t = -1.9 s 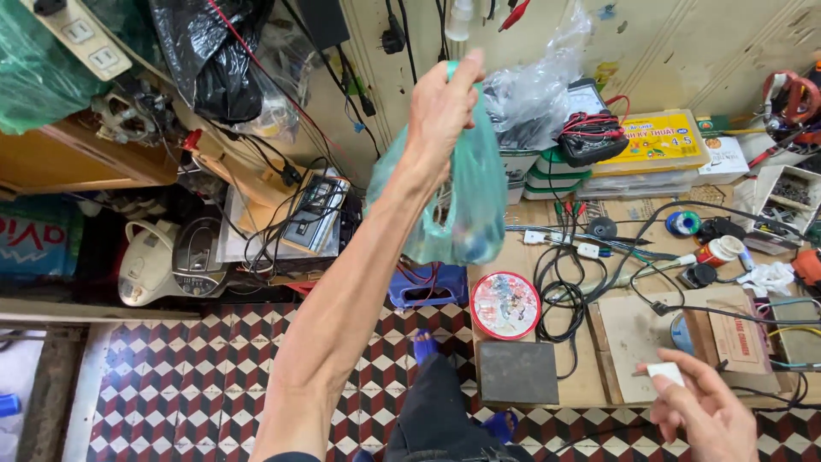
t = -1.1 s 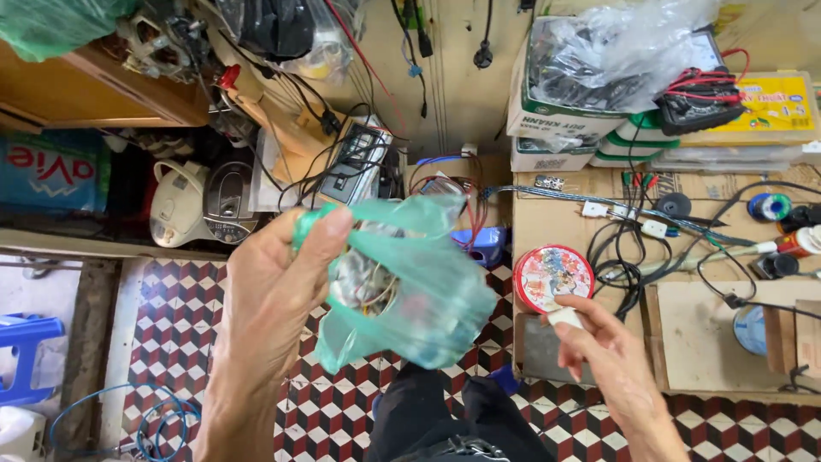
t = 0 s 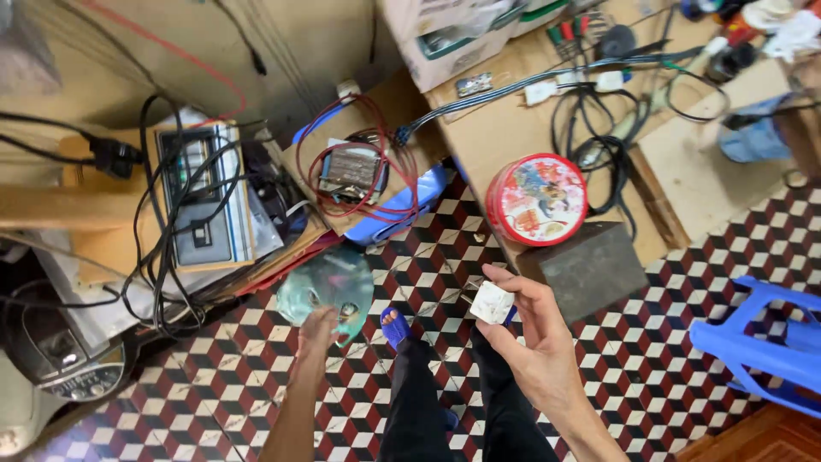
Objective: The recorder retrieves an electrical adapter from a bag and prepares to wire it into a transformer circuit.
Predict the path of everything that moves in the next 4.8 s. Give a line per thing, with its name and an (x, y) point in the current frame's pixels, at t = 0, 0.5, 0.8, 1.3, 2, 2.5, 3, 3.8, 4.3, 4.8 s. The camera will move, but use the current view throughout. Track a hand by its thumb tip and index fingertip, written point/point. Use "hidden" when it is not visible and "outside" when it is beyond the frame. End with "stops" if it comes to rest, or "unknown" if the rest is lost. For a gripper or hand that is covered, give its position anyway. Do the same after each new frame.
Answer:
green plastic bag: (326, 293) outside stops
white plug adapter: (491, 303) outside outside outside outside outside outside outside outside outside
black power cord: (807, 165) (807, 165) (807, 165) (807, 165) (807, 165) (807, 165) (807, 165) (807, 165) outside (820, 214)
left hand: (333, 311)/(333, 306) outside/(813, 377) outside outside outside outside outside outside outside outside
right hand: (482, 328)/(498, 285) outside outside outside outside outside outside outside outside outside

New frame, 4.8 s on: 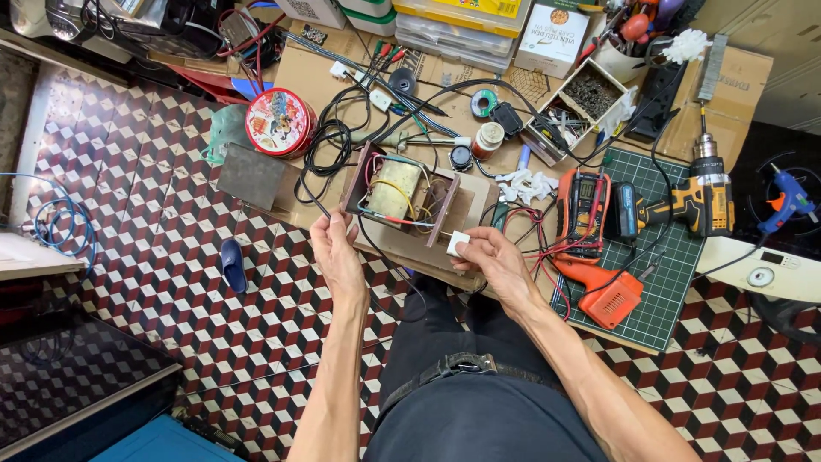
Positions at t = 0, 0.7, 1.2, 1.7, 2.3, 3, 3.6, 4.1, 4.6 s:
white plug adapter: (458, 244) (459, 244) (473, 238) (470, 244) (475, 239) (466, 232) (462, 231) (459, 238) (473, 246)
black power cord: (378, 302) (373, 305) (360, 297) (365, 297) (368, 292) (371, 290) (377, 292) (381, 272) (406, 278)
left hand: (333, 217)/(339, 210) (337, 212)/(347, 209) (330, 212)/(339, 214) (335, 212)/(344, 214) (336, 212)/(345, 212) (338, 213)/(347, 213) (346, 215)/(354, 212) (346, 207)/(364, 197) (360, 208)/(379, 197)
right hand: (462, 245)/(463, 237) (463, 246)/(463, 236) (482, 234)/(468, 227) (488, 232)/(467, 224) (480, 235)/(468, 226) (465, 234)/(466, 225) (458, 235)/(463, 226) (462, 244)/(464, 232) (469, 253)/(472, 239)

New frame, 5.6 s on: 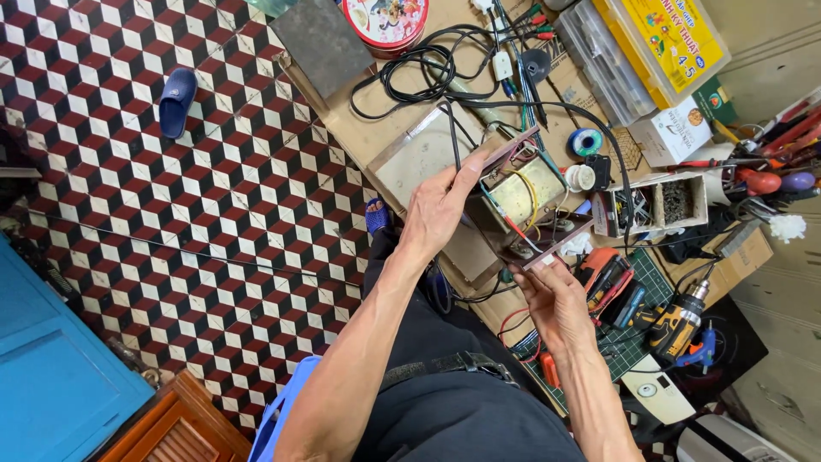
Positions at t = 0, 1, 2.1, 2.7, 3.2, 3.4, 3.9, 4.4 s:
white plug adapter: (544, 262) (552, 272) (580, 257) (669, 286) (704, 295) (699, 293) (696, 292) (704, 303)
transformer in open brown case: (529, 199) (529, 202) (541, 171) stops
black power cord: (454, 144) (458, 146) (406, 152) (367, 147) stops
left hand: (476, 162)/(483, 152) (478, 164)/(486, 155) (408, 163)/(420, 152) (553, 297)/(543, 285) (694, 327)/(701, 309) (689, 323)/(696, 307) (686, 318)/(695, 304) (676, 315)/(680, 297)
right hand: (538, 264)/(529, 254) (552, 279)/(544, 269) (603, 267)/(575, 248) (717, 303)/(649, 250) (729, 312)/(676, 248) (721, 308)/(671, 248) (718, 307)/(669, 249) (713, 329)/(702, 259)

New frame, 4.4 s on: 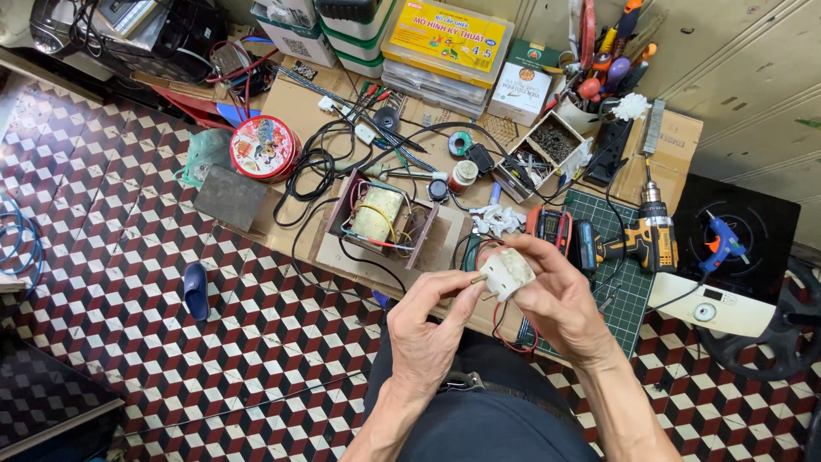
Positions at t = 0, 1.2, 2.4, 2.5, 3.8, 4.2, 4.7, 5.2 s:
white plug adapter: (505, 273) (502, 289) (433, 251) (429, 251) (461, 250) (474, 252) (469, 252) (464, 251)
left hand: (479, 290)/(473, 274) (463, 280)/(475, 273) (391, 260)/(402, 264) (391, 259)/(404, 264) (427, 263)/(433, 255) stops
right hand: (522, 293)/(508, 240) (493, 308)/(525, 277) (435, 258)/(437, 248) (434, 257)/(436, 248) (454, 254)/(452, 246) (471, 255)/(468, 252) (465, 256)/(462, 252) (455, 253)/(456, 248)

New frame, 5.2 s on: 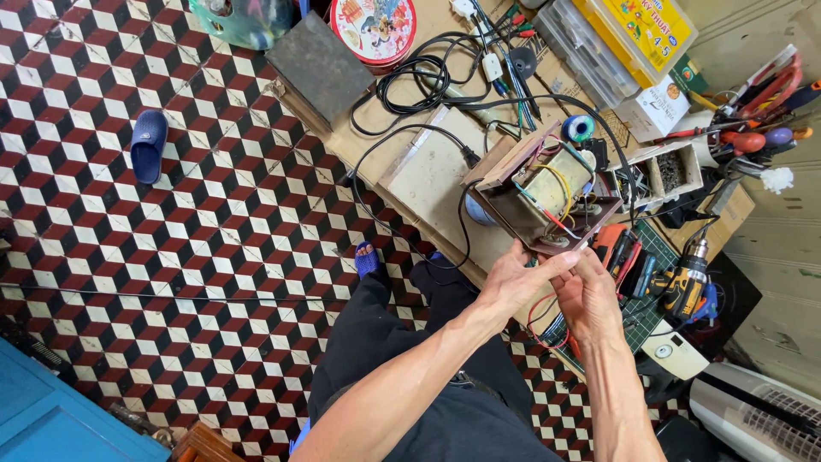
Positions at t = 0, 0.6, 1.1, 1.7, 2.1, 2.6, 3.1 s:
left hand: (570, 260)/(549, 237) (564, 259)/(550, 240) (562, 261)/(530, 237) (571, 261)/(546, 238) (572, 265)/(550, 242) (573, 268)/(549, 248) (574, 268)/(553, 251)

